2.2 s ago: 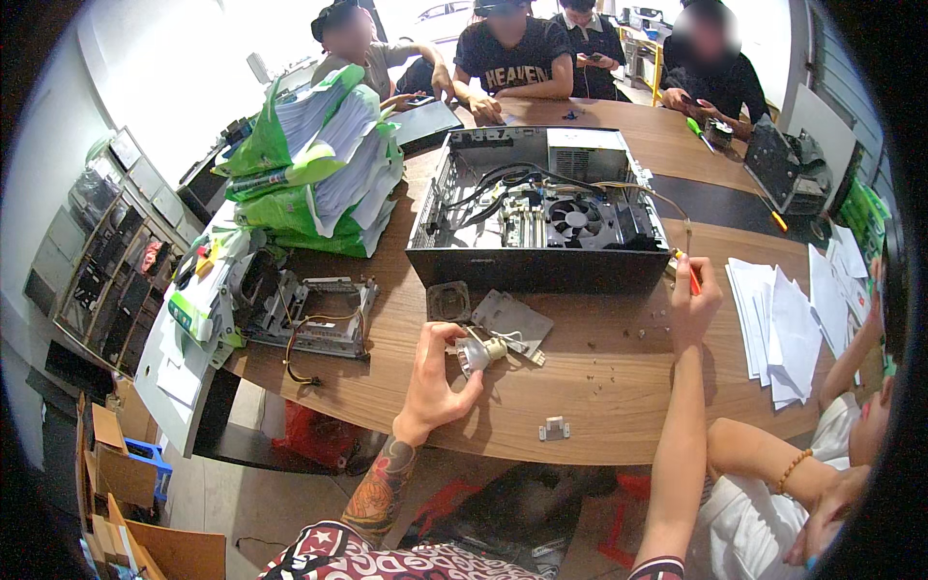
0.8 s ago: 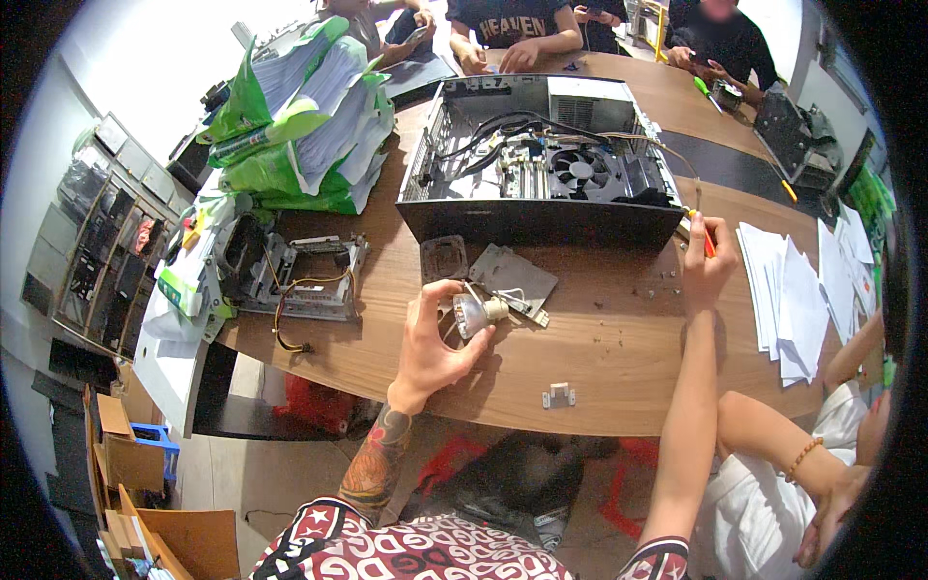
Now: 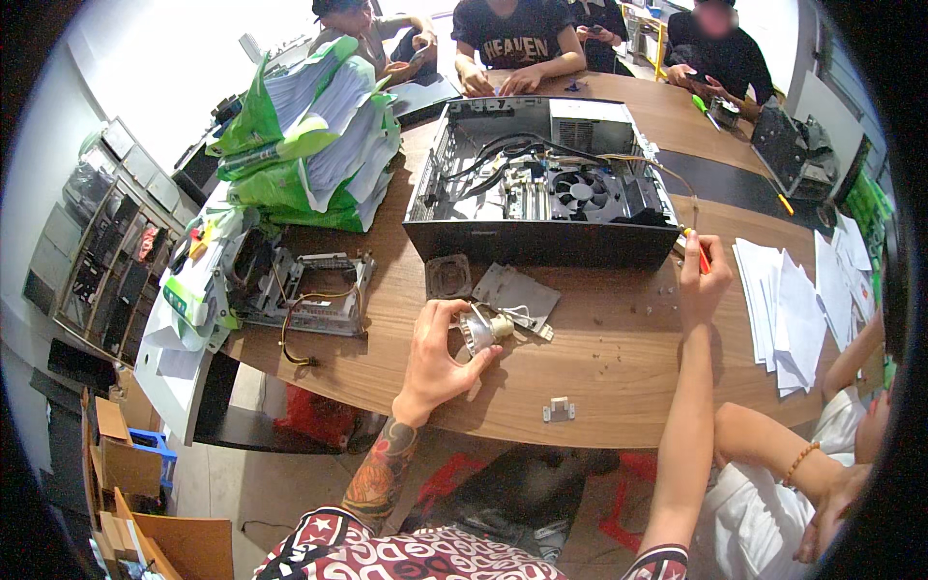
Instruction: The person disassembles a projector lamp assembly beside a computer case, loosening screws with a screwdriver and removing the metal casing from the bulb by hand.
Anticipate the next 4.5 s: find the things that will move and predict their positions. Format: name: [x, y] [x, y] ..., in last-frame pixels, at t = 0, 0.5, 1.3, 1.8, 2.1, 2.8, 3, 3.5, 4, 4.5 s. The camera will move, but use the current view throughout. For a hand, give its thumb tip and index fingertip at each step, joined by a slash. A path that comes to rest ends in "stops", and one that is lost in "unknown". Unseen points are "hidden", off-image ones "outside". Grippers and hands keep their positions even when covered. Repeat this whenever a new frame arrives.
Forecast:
projector lamp bulb with wires and metal casing: [484, 331] [484, 331] [495, 325] [508, 284] [514, 286] [514, 287] [510, 286] [505, 282] [483, 269] [476, 266]
left hand: [495, 348]/[469, 309] [488, 351]/[472, 310] [493, 347]/[483, 308] [498, 301]/[494, 264] [503, 305]/[502, 265] [507, 310]/[506, 268] [506, 310]/[500, 267] [502, 303]/[493, 256] [476, 269]/[475, 243] [458, 252]/[468, 237]

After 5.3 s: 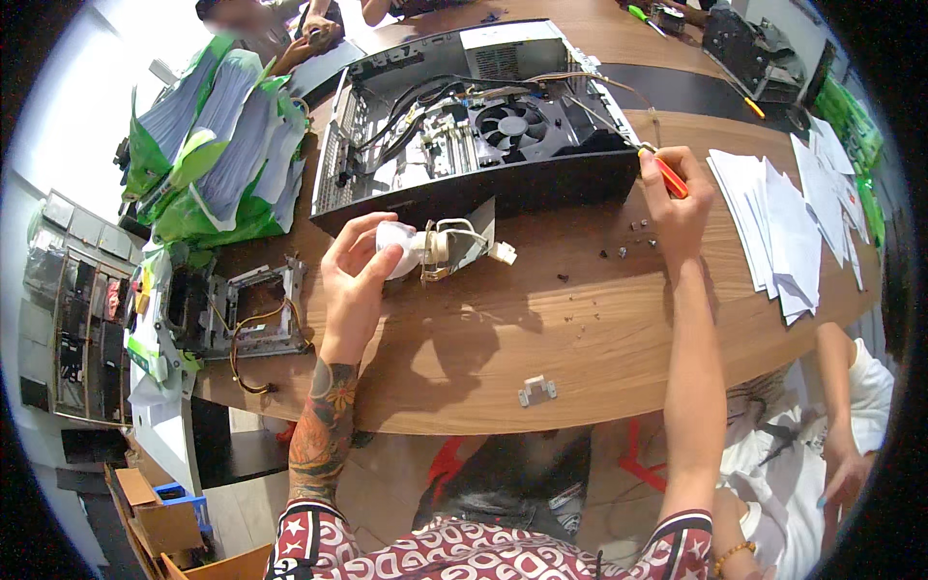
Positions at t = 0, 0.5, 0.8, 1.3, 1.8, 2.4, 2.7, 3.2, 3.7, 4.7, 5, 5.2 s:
projector lamp bulb with wires and metal casing: [410, 248] [423, 252] [430, 253] [433, 255] stops
orange and yellow screwdriver: [652, 158] [656, 144] [641, 145] [640, 144] stops
left hand: [398, 246]/[392, 215] [417, 256]/[403, 218] [429, 262]/[411, 221] [430, 263]/[412, 222] [433, 265]/[414, 223] [434, 267]/[415, 225] [435, 266]/[416, 224] [436, 266]/[416, 224] [437, 268]/[417, 223] stops
right hand: [644, 153]/[653, 165] [648, 143]/[660, 146] [633, 148]/[650, 145] [633, 147]/[650, 143] [632, 147]/[652, 136] [615, 157]/[645, 131] stops

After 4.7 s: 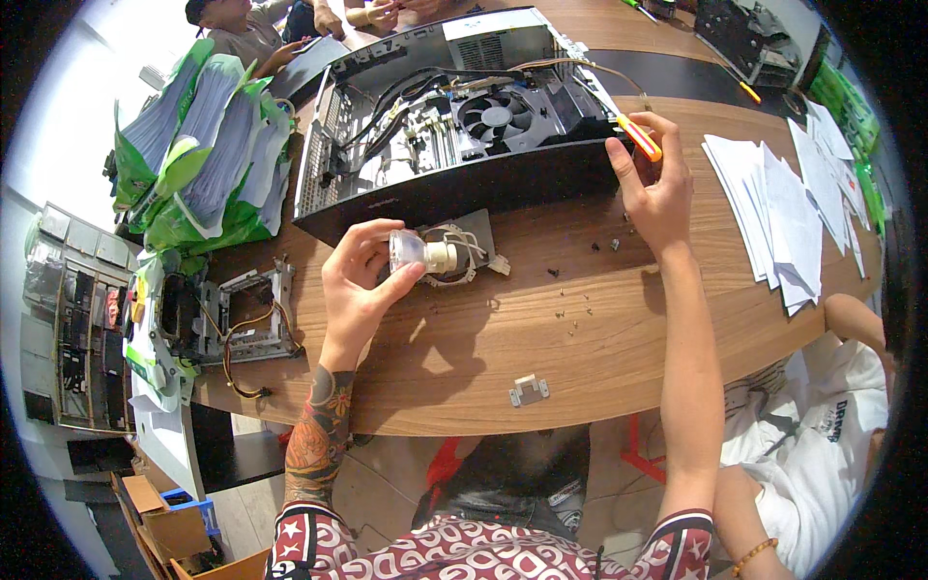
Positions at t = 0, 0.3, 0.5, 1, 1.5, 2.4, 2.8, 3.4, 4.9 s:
projector lamp bulb with wires and metal casing: [420, 255] [422, 256] [422, 256] [429, 261] [432, 259] [434, 269] [436, 276] [434, 275] [430, 287]
left hand: [422, 268]/[400, 223] [423, 269]/[401, 224] [427, 271]/[403, 225] [446, 286]/[416, 233] [454, 286]/[431, 229] [451, 284]/[434, 218] [454, 290]/[438, 228] [452, 290]/[434, 232] [441, 307]/[424, 242]
right hand: [610, 142]/[634, 123] [610, 142]/[633, 122] [610, 142]/[633, 122] [611, 142]/[634, 123] [609, 143]/[633, 122] [623, 138]/[636, 121] [623, 135]/[637, 119] [621, 137]/[636, 119] [628, 133]/[636, 119]

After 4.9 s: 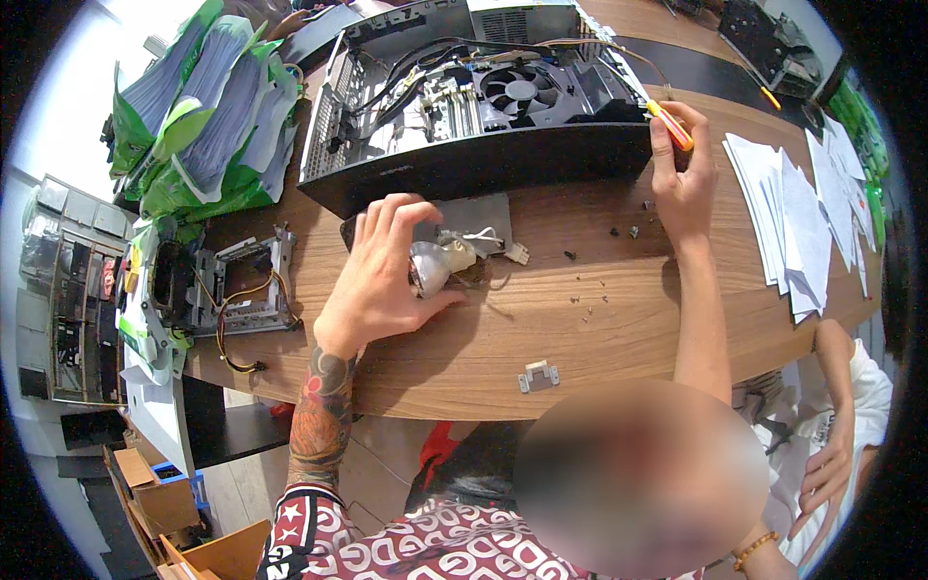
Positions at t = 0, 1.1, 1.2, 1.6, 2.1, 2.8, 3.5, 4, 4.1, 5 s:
projector lamp bulb with wires and metal casing: [439, 262] [436, 251] [435, 249] [433, 249] [449, 258] [459, 264] [449, 267] stops
left hand: [450, 284]/[436, 214] [462, 261]/[435, 218] [462, 260]/[435, 218] [468, 264]/[439, 218] [482, 280]/[448, 225] [482, 272]/[455, 229] [480, 276]/[451, 228] [478, 272]/[448, 229] [477, 272]/[447, 229] [475, 269]/[440, 228]

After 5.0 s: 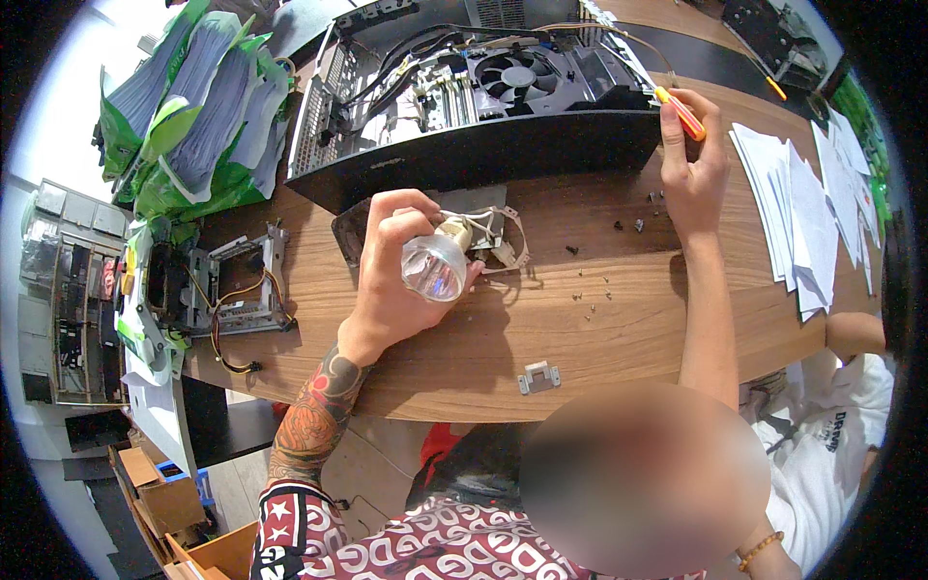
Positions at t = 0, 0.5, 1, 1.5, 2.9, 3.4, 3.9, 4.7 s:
projector lamp bulb with wires and metal casing: [438, 261] [415, 252] [397, 248] [387, 249] [403, 259] [441, 267] [458, 260] [485, 243]
orange and yellow screwdriver: [666, 99] [668, 100] [737, 106] [517, 164] [523, 174] [509, 193] [497, 205] [518, 201]
left hand: [473, 264]/[435, 224] [458, 252]/[401, 218] [448, 248]/[379, 218] [439, 243]/[359, 215] [459, 273]/[377, 221] [495, 291]/[422, 230] [479, 269]/[444, 225] [506, 261]/[471, 201]
right hand: [669, 107]/[674, 95] [670, 106]/[675, 96] [700, 121]/[711, 96] [500, 226]/[510, 198] [507, 215]/[527, 221] [491, 232]/[509, 234] [485, 248]/[497, 244] [502, 242]/[520, 239]

